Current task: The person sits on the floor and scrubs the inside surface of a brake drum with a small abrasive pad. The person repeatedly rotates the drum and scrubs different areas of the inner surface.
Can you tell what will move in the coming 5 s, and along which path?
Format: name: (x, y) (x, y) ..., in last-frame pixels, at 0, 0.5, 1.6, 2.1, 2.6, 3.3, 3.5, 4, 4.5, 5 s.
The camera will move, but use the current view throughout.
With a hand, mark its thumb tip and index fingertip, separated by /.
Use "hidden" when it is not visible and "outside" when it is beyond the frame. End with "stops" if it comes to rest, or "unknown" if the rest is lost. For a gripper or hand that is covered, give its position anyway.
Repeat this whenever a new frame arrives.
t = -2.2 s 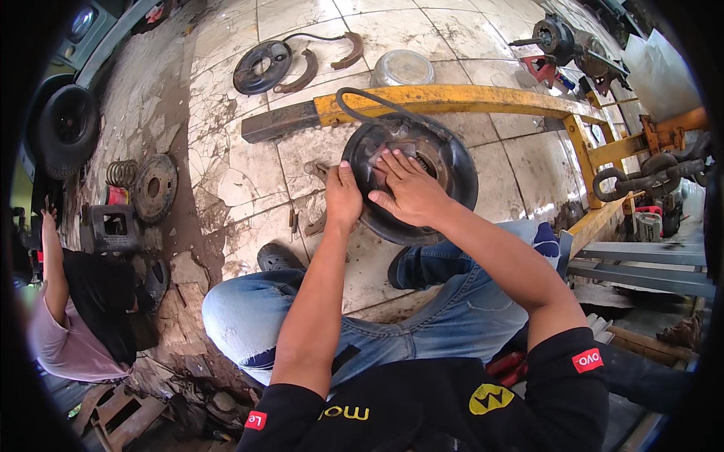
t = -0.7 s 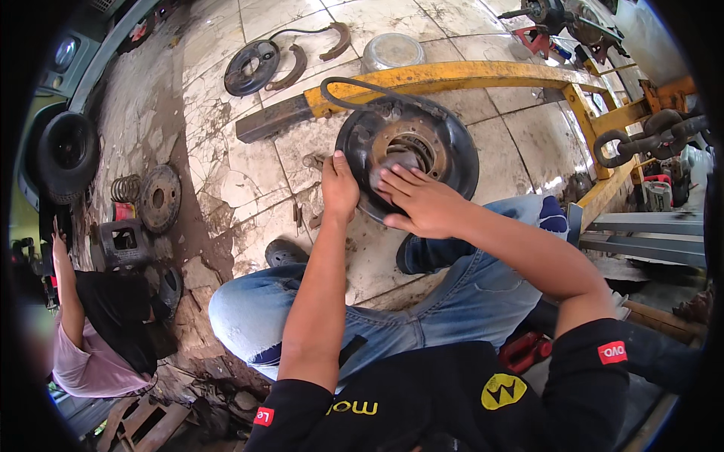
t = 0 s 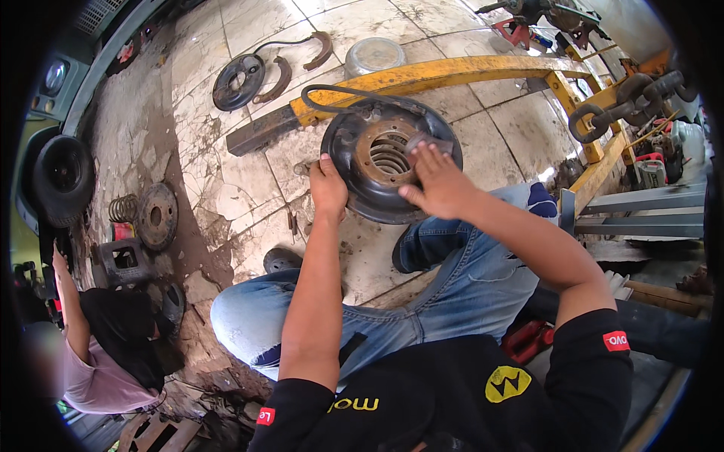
small gray abrasive pad: (429, 150) (424, 155) (422, 149) (415, 152) (417, 158) (430, 130) (405, 122) (424, 134) (401, 126) (402, 120)
left hand: (323, 152)/(328, 158) (322, 152)/(330, 161) (320, 156)/(327, 161) (320, 155)/(328, 161) (325, 153)/(330, 159) (334, 150)/(335, 157) stops
right hand: (402, 188)/(416, 151) (393, 210)/(405, 168) (396, 193)/(409, 156) (387, 207)/(395, 167) (394, 208)/(404, 170) (396, 156)/(418, 129) (378, 156)/(392, 124) (395, 161)/(411, 134) (377, 159)/(386, 130) (385, 148)/(390, 123)

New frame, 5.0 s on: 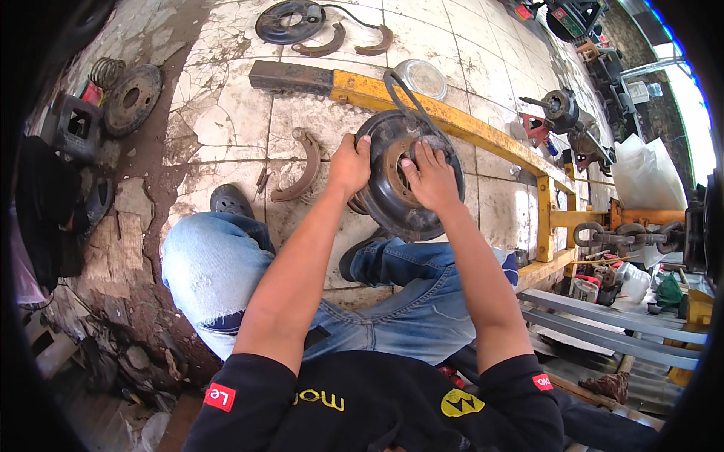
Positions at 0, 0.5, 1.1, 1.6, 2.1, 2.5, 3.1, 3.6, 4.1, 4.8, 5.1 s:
black round brake backing plate with cable: (408, 172) (410, 172) (408, 172) (409, 172) (403, 174) (404, 172) (402, 170) (403, 177) (403, 179) (402, 168) (390, 154)
small gray abrasive pad: (431, 149) (422, 147) (397, 167) (405, 187) (439, 187) (432, 192) (437, 184) (440, 160) (440, 162) (441, 151) (429, 137)
left hand: (367, 137)/(359, 144) (368, 138)/(360, 143) (364, 137)/(356, 145) (361, 137)/(356, 147) (357, 139)/(349, 142) (355, 137)/(348, 140) (357, 138)/(352, 144) (363, 139)/(348, 147) (359, 141)/(378, 156) (360, 131)/(374, 147) (338, 117)/(357, 131)
right hand: (405, 164)/(417, 145) (392, 163)/(409, 141) (379, 200)/(386, 168) (389, 229)/(388, 195) (404, 222)/(418, 189) (403, 218)/(419, 188) (416, 200)/(424, 181) (442, 182)/(442, 180) (450, 181)/(431, 182) (456, 173)/(436, 166) (448, 157)/(423, 152)

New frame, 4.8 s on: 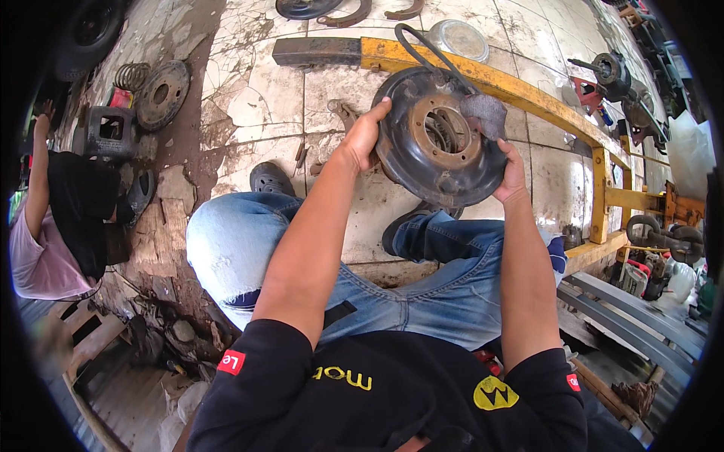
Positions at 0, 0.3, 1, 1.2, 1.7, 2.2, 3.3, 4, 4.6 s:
black round brake backing plate with cable: (441, 134) (426, 119) (415, 114) (414, 113) (409, 109) (417, 110) stops
small gray abrasive pad: (483, 115) (469, 100) (457, 93) (456, 93) (449, 87) (436, 81) (430, 92) (407, 101) (414, 127)
left hand: (389, 98)/(408, 113) (364, 85)/(388, 97) (349, 85)/(366, 98) (351, 86)/(363, 96) (352, 82)/(358, 83) (366, 84)/(369, 84) (355, 79)/(351, 83) (353, 74)/(361, 81) (358, 80)/(359, 86)
right hand: (501, 139)/(479, 132) (491, 121)/(464, 117) (478, 109)/(457, 114) (475, 110)/(459, 116) (443, 103)/(460, 76) (429, 96)/(428, 89) (421, 100)/(427, 83) (402, 116)/(398, 96) (402, 163)/(397, 136)

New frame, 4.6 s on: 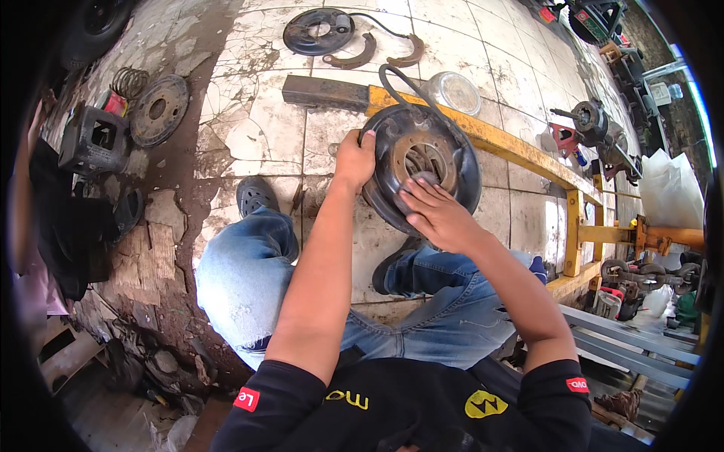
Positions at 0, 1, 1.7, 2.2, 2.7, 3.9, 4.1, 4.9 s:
small gray abrasive pad: (421, 184) (404, 145) (405, 155) (423, 182) (447, 161) (434, 142) (438, 141) (415, 145)
right hand: (409, 217)/(403, 190) (381, 169)/(388, 141) (385, 186)/(392, 154) (411, 220)/(409, 188) (426, 176)/(441, 151) (393, 158)/(419, 133) (404, 154)/(430, 133) (397, 175)/(407, 144)

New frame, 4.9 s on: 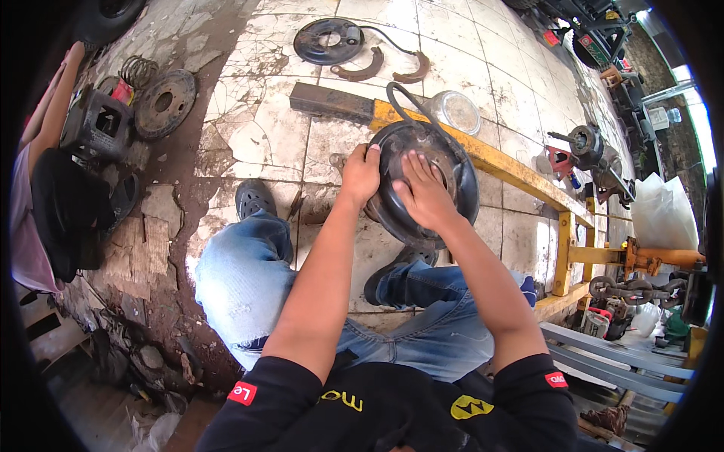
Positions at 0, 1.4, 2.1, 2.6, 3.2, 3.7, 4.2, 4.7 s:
small gray abrasive pad: (413, 160) (438, 161) (429, 161) (438, 161) (411, 166) (425, 157) (416, 163) (421, 179)
right hand: (394, 188)/(405, 159) (409, 170)/(428, 151) (397, 173)/(420, 152) (398, 167)/(423, 147) (382, 188)/(409, 161) (394, 174)/(416, 150) (392, 189)/(406, 160) (399, 209)/(412, 178)

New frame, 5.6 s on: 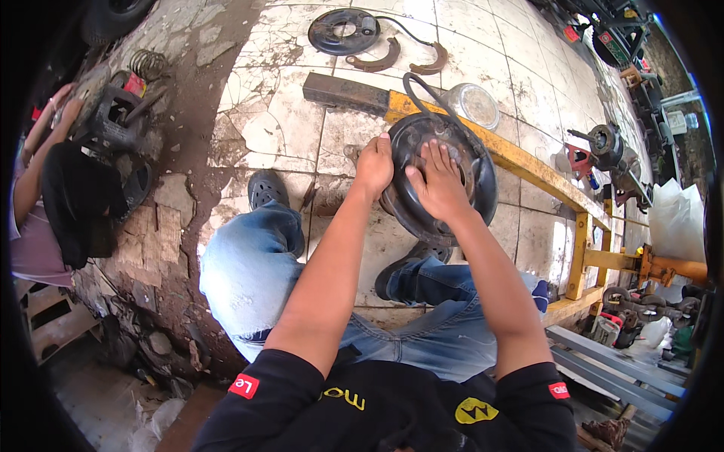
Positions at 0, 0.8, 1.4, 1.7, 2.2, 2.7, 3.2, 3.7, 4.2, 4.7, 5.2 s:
small gray abrasive pad: (440, 153) (453, 197) (453, 191) (471, 187) (467, 186) (468, 172) (449, 153) (443, 147) (449, 151) (438, 151) (427, 159)
right hand: (408, 171)/(428, 145) (428, 233)/(440, 197) (430, 218)/(450, 187) (442, 210)/(463, 185) (436, 203)/(463, 182) (441, 189)/(464, 169) (420, 174)/(442, 150) (415, 163)/(433, 141) (415, 169)/(439, 143) (410, 172)/(434, 144) (407, 181)/(429, 150)

